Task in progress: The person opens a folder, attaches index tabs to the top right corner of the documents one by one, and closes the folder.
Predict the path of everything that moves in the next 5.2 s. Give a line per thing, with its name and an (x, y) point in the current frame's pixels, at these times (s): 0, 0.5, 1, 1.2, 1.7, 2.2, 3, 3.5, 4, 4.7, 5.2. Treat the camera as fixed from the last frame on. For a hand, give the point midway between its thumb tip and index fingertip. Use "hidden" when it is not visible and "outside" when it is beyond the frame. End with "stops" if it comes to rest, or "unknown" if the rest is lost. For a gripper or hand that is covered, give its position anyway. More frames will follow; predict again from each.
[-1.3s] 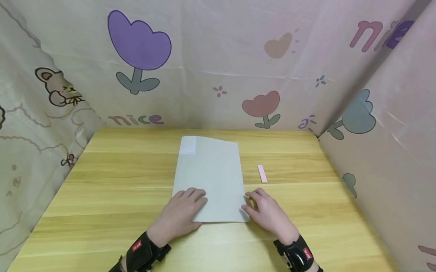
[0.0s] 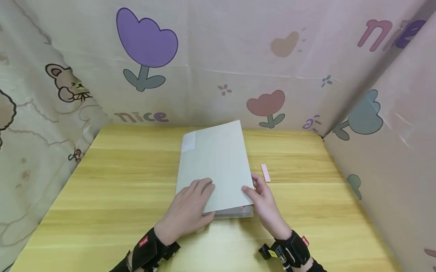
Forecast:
pale gray-green folder: (214, 168) (208, 158) (195, 143) (184, 154) (162, 157) (147, 157) (143, 166) (149, 173) (145, 161) (149, 159) (148, 170)
left hand: (210, 201) (208, 187) (182, 177) (171, 176) (136, 175) (103, 185) (139, 187) (142, 193) (160, 179) (196, 176) (197, 175)
right hand: (240, 182) (227, 167) (223, 171) (223, 178) (223, 191) (225, 193) (230, 191) (232, 191) (232, 191) (232, 186) (262, 168)

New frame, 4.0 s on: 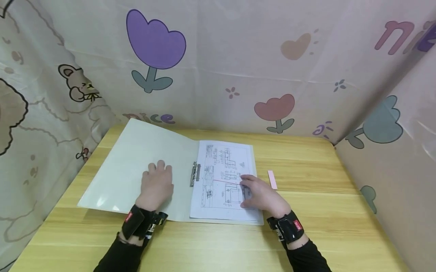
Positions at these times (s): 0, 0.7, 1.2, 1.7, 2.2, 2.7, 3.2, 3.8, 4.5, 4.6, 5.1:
pale gray-green folder: (150, 162) (154, 160) (151, 172) (138, 163) stops
pad of pink index tabs: (272, 180) (272, 180) (271, 175) (262, 168) (221, 160) (213, 165) (206, 169) (207, 170) (208, 174) stops
left hand: (164, 181) (201, 180) (202, 179) (202, 180) (201, 179) (199, 167) stops
right hand: (238, 197) (237, 191) (269, 174) (259, 171) (217, 164) (210, 170) (204, 174) (204, 173) (205, 186) stops

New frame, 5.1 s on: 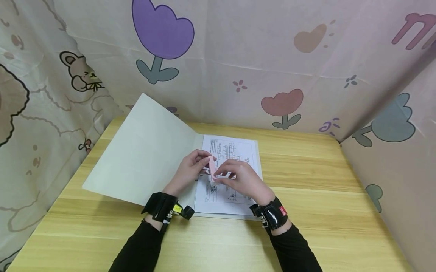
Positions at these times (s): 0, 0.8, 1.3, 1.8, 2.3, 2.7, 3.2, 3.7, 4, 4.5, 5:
pad of pink index tabs: (213, 168) (215, 179) (222, 185) (222, 189) (221, 189) (223, 188) (222, 190) (225, 192) stops
single pink index tab: hidden (220, 169) (226, 167) (228, 167) (231, 165) (249, 155) (252, 153) (254, 149) (251, 150) stops
left hand: (205, 158) (210, 165) (215, 172) (216, 175) (216, 176) (215, 182) (211, 191) (219, 180) (232, 164) (238, 159) (237, 158)
right hand: (211, 180) (221, 170) (225, 165) (226, 161) (233, 163) (252, 161) (252, 159) (254, 151) (252, 151) stops

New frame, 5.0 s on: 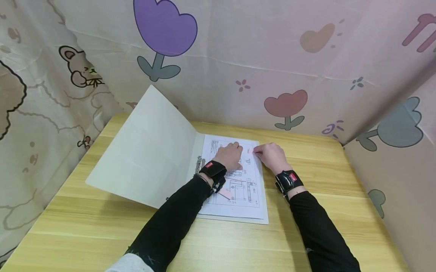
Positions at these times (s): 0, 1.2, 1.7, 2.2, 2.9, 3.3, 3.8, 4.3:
left hand: (238, 159) (246, 160) (247, 160) (243, 162) (246, 159) (242, 162) stops

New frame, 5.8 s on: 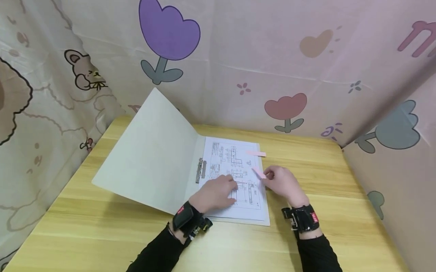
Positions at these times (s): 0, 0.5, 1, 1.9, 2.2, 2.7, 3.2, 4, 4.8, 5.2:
pale gray-green folder: (156, 156) (156, 156) (156, 156) (156, 156) (156, 156) (156, 156) (148, 159) (147, 152) stops
pad of pink index tabs: (260, 173) (271, 172) (271, 172) (271, 169) (272, 168) (272, 168) (272, 168) (272, 168) (272, 171) (270, 172)
single pink index tab: (258, 153) (258, 153) (258, 153) (261, 148) (238, 120) (196, 111) hidden hidden (177, 122) (177, 122)
technical drawing sheet: (232, 173) (232, 173) (239, 178) (239, 175) (227, 166) (203, 163) (198, 167) (182, 160) (178, 162) (178, 162)
left hand: (231, 199) (234, 212) (231, 206) (210, 190) (192, 190) (169, 196) (162, 176) (204, 178) (203, 170) (204, 170)
right hand: (259, 180) (270, 178) (268, 176) (254, 169) (248, 177) (247, 179) (247, 182) (247, 183) (271, 172) (270, 177)

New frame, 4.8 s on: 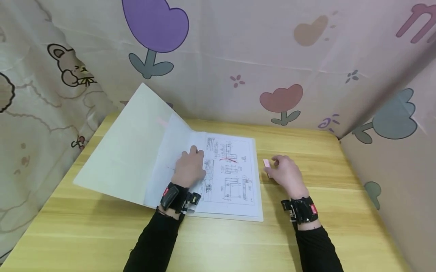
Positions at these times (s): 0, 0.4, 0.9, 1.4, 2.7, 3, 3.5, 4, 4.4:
pad of pink index tabs: (267, 165) (266, 166) (261, 160) (240, 155) (231, 161) (230, 160) (231, 168) (232, 174) (233, 176)
left hand: (197, 166) (198, 166) (205, 160) (227, 153) (226, 152) (225, 152) (228, 158) (231, 165) (232, 167)
right hand: (266, 165) (265, 171) (261, 165) (239, 164) (228, 172) (228, 171) (233, 170) (240, 163) (243, 163)

